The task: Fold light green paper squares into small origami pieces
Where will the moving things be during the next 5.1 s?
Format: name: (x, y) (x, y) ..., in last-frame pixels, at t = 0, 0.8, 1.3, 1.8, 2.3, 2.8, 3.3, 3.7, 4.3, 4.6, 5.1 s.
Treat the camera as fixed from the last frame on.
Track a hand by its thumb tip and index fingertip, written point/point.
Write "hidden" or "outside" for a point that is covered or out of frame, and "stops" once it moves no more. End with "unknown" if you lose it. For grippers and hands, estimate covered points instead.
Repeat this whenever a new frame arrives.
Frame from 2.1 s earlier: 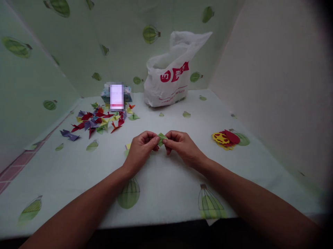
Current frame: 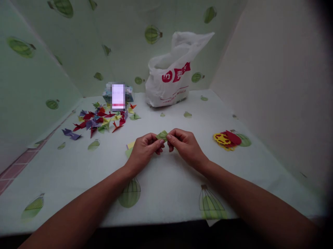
left hand: (166, 139)/(162, 144) (167, 142)/(162, 147) (168, 142)/(164, 146) (166, 139)/(165, 145) (164, 138)/(163, 145) (162, 136)/(161, 143) (163, 137)/(160, 144) (163, 138)/(159, 131) (164, 140)/(162, 137) (166, 142)/(164, 137) (165, 140)/(161, 138)
right hand: (165, 135)/(168, 143) (165, 135)/(169, 144) (166, 134)/(170, 144) (166, 134)/(170, 145) (164, 137)/(168, 147) (162, 140)/(169, 148) (165, 135)/(168, 146) (165, 137)/(168, 145) (165, 139)/(167, 138) stops

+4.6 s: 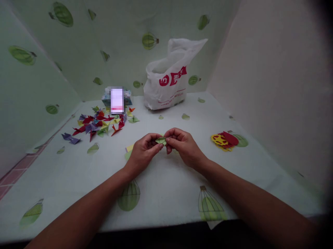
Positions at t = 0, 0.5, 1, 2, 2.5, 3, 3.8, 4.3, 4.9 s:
right hand: (164, 139)/(166, 138) (161, 141)/(164, 140) (162, 142)/(166, 143) (166, 138)/(169, 139) (161, 142)/(165, 142) (161, 142)/(164, 142) (165, 141)/(162, 143) (165, 142)/(161, 140) (166, 142)/(160, 144)

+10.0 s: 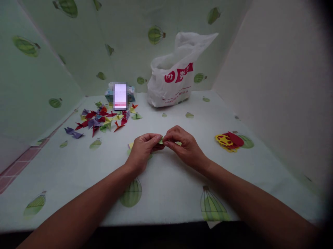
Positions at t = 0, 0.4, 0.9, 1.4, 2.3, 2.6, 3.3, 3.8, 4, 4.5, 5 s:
right hand: (165, 142)/(164, 144) (166, 141)/(166, 145) (166, 141)/(166, 138) (167, 139)/(167, 137) (168, 139)/(170, 138) (167, 139)/(168, 138) (166, 142)/(164, 144) (166, 143)/(164, 146) (166, 143)/(165, 147) (168, 136)/(168, 138) (166, 140)/(170, 143)

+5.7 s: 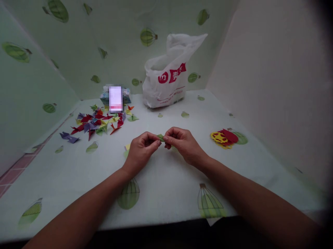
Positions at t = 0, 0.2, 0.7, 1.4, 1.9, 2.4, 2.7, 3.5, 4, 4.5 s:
left hand: (161, 141)/(159, 142) (161, 141)/(158, 143) (160, 142)/(156, 143) (161, 140)/(157, 142) (158, 139)/(155, 142) (159, 139)/(153, 140) (158, 137)/(157, 133) (161, 139)/(159, 138) (161, 141)/(159, 137) (162, 141)/(160, 142)

